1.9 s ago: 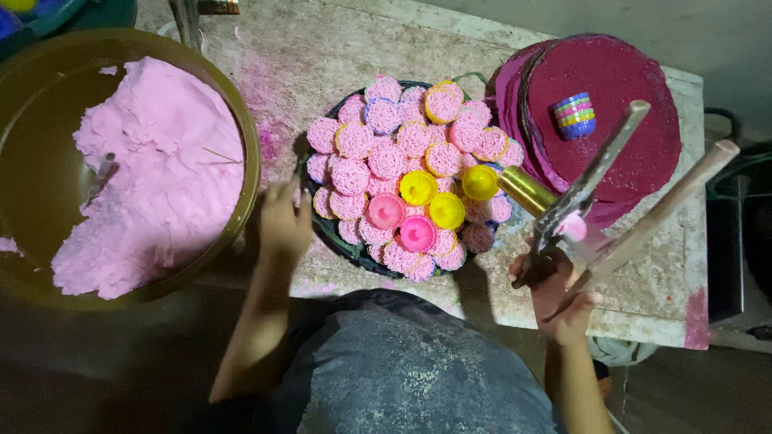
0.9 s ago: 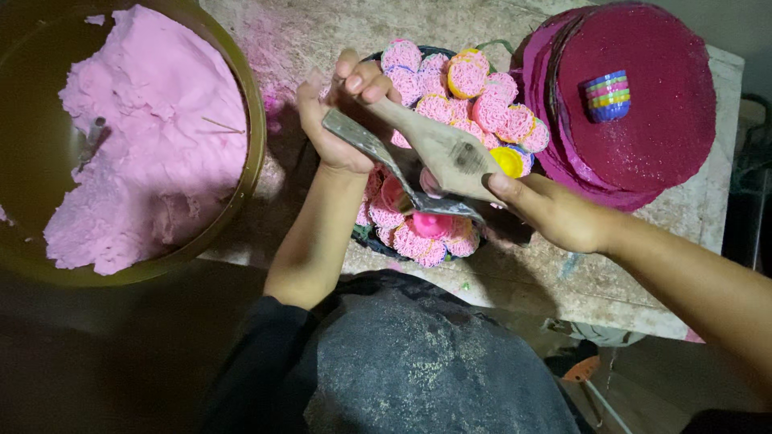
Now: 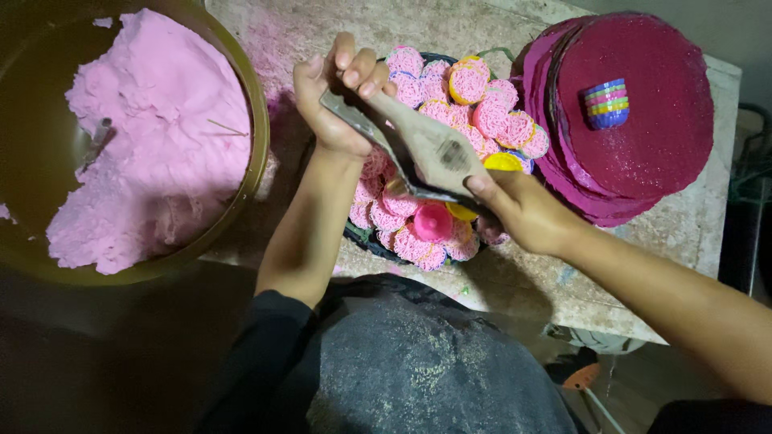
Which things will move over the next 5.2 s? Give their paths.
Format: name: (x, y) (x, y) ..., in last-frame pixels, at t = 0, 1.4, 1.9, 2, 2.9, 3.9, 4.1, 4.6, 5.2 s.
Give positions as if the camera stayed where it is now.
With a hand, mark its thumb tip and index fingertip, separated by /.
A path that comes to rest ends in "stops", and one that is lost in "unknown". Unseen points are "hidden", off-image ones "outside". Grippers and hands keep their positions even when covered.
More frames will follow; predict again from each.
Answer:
wooden dough press with brass cylinder: (425, 157) (493, 133) (545, 150) (554, 152) (456, 152) (463, 134) (477, 141) (515, 131) (265, 363)
left hand: (317, 59)/(338, 69) (384, 209)/(393, 175) (429, 198)/(436, 159) (427, 197)/(432, 161) (375, 53)/(387, 80) (370, 49)/(398, 61) (409, 95)/(435, 121) (412, 185)/(421, 138) (241, 331)/(282, 298)
right hand: (475, 178)/(472, 204) (545, 171)/(514, 185) (603, 202)/(545, 195) (612, 208)/(548, 199) (506, 173)/(508, 201) (509, 160)/(514, 186) (523, 170)/(525, 196) (539, 181)/(533, 177) (290, 398)/(317, 329)

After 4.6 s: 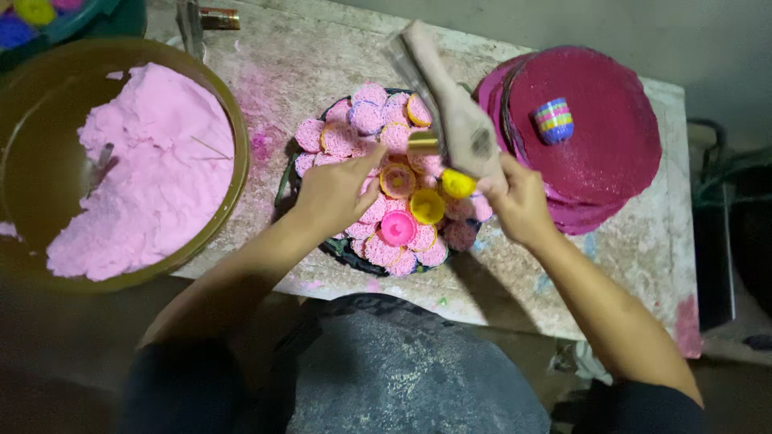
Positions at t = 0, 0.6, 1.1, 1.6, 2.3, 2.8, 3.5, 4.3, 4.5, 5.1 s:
wooden dough press with brass cylinder: (458, 135) (234, 323) outside outside outside outside outside outside outside outside
metal knife: (99, 169) (99, 169) (74, 174) (50, 180) (64, 202) (14, 137) outside outside outside outside
left hand: (376, 187)/(381, 146) (216, 303)/(255, 278) outside outside outside outside outside outside outside outside
right hand: (481, 173)/(482, 176) (246, 328)/(276, 282) (62, 133)/(12, 125) (70, 163)/(61, 148) (57, 210)/(61, 209) (8, 123)/outside outside outside outside outside

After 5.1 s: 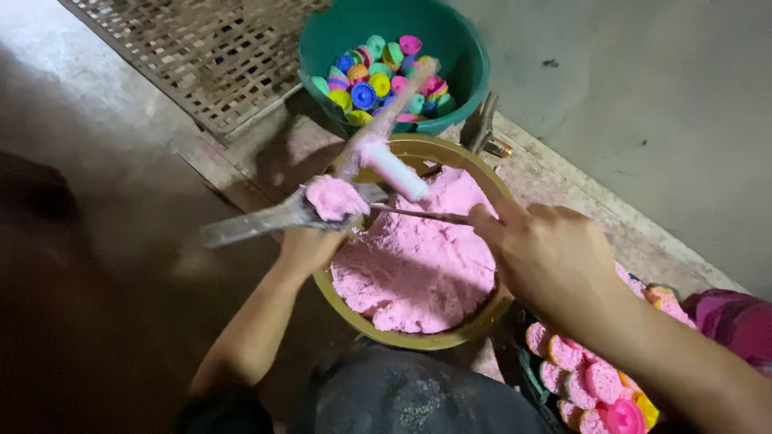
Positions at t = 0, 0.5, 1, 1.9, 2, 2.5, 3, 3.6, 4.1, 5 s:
wooden dough press with brass cylinder: (343, 190) (363, 219) (347, 186) (427, 254) (418, 265) (393, 288) (540, 346) outside (728, 415) (682, 377)
metal knife: (416, 213) (415, 238) (391, 251) hidden hidden hidden hidden (377, 290) stops
left hand: (360, 212)/(356, 201) (368, 229)/(370, 207) (360, 197)/(340, 160) (411, 301)/(429, 296) (415, 307)/(411, 300) (408, 314)/(416, 269) (492, 353)/(508, 266) (707, 392)/outside (667, 315)/(693, 304) (630, 269)/(647, 280)
right hand: (515, 248)/(494, 225) (471, 257)/(455, 237) (429, 280)/(416, 250) (508, 211)/(507, 150) (504, 227)/(502, 158) (411, 315)/(414, 260) outside/(535, 400) outside outside outside

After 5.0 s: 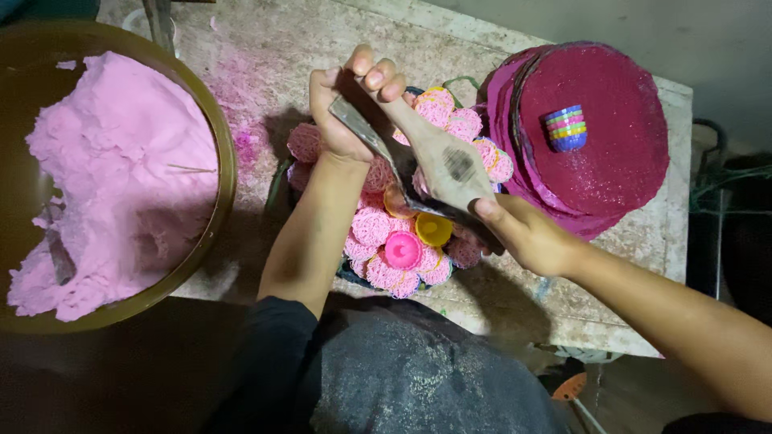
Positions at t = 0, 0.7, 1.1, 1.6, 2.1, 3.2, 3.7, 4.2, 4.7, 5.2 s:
wooden dough press with brass cylinder: (434, 169) (466, 158) (469, 221) (469, 213) (454, 212) (474, 193) (494, 182) (421, 354) (393, 380) (117, 271)
metal knife: (58, 253) (58, 253) (58, 253) (58, 253) (58, 253) (58, 253) (58, 253) (58, 253) (58, 253) (55, 219)
left hand: (340, 72)/(359, 77) (390, 167)/(393, 144) (342, 122)/(421, 108) (372, 115)/(403, 138) (361, 109)/(392, 136) (382, 86)/(416, 118) (427, 205)/(443, 207) (422, 342)/(431, 322) (347, 355)/(365, 326) (127, 312)/(166, 302)
right hand: (485, 201)/(483, 234) (515, 208)/(487, 213) (535, 241)/(489, 269) (523, 236)/(509, 274) (499, 237)/(491, 264) (515, 220)/(514, 240) (538, 223)/(520, 238) (489, 393)/(506, 330) (486, 417)/(480, 364) (149, 179)/(64, 183)

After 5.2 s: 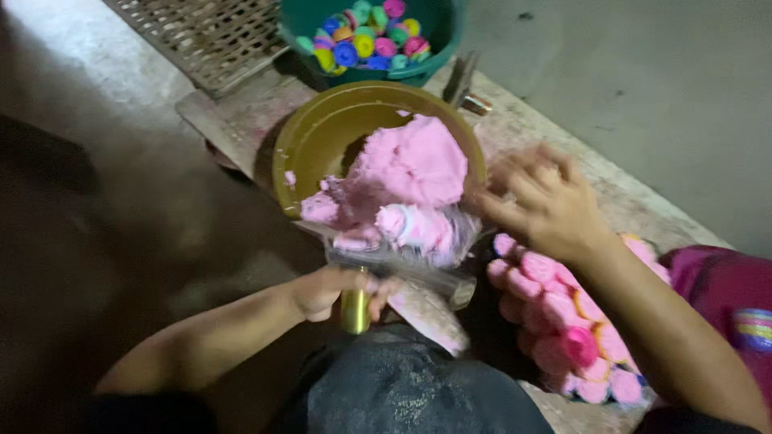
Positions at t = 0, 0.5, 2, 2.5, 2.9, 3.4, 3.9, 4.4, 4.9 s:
wooden dough press with brass cylinder: (380, 251) (281, 161) (294, 148) (371, 176) (349, 161) (355, 159) (344, 150) (347, 157) (340, 152)
metal knife: (345, 202) (327, 184) (395, 236) (390, 177) (378, 164) (368, 150) (357, 135) (346, 138) (345, 117)
left hand: (371, 280)/(388, 289) (306, 167)/(304, 158) (320, 166)/(308, 134) (375, 196)/(377, 166) (356, 175)/(353, 133) (355, 166)/(359, 117) (351, 166)/(348, 125) (342, 160)/(350, 118) (333, 148)/(340, 108)
right hand: (494, 209)/(472, 190) (346, 211)/(348, 199) (424, 244)/(411, 238) (418, 194)/(408, 173) (452, 193)/(444, 183) (396, 175)/(387, 157) (420, 160)/(403, 141) (402, 168)/(389, 146) (429, 157)/(415, 139)

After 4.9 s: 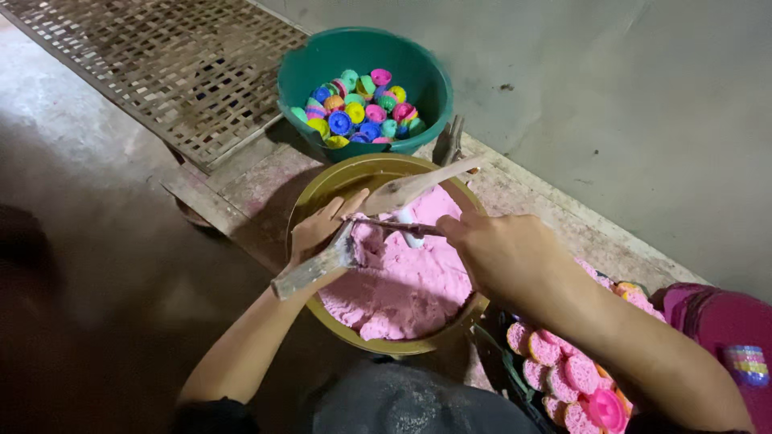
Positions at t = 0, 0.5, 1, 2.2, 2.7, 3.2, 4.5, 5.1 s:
wooden dough press with brass cylinder: (362, 233) (367, 237) (365, 231) (358, 202) (374, 223) (557, 394) outside (676, 427)
metal knife: (398, 225) (393, 237) (389, 247) (401, 218) (382, 300) stops
left hand: (355, 229)/(360, 191) (373, 251)/(374, 213) (358, 235)/(363, 198) (331, 184)/(346, 155) (368, 264)/(381, 259) (542, 397)/(536, 366) (678, 376)/(716, 359) (595, 319)/(615, 321)
right hand: (473, 253)/(455, 233) (417, 266)/(400, 247) (427, 263)/(419, 253) (423, 236)/(409, 211) (456, 234)/(455, 173) outside outside outside

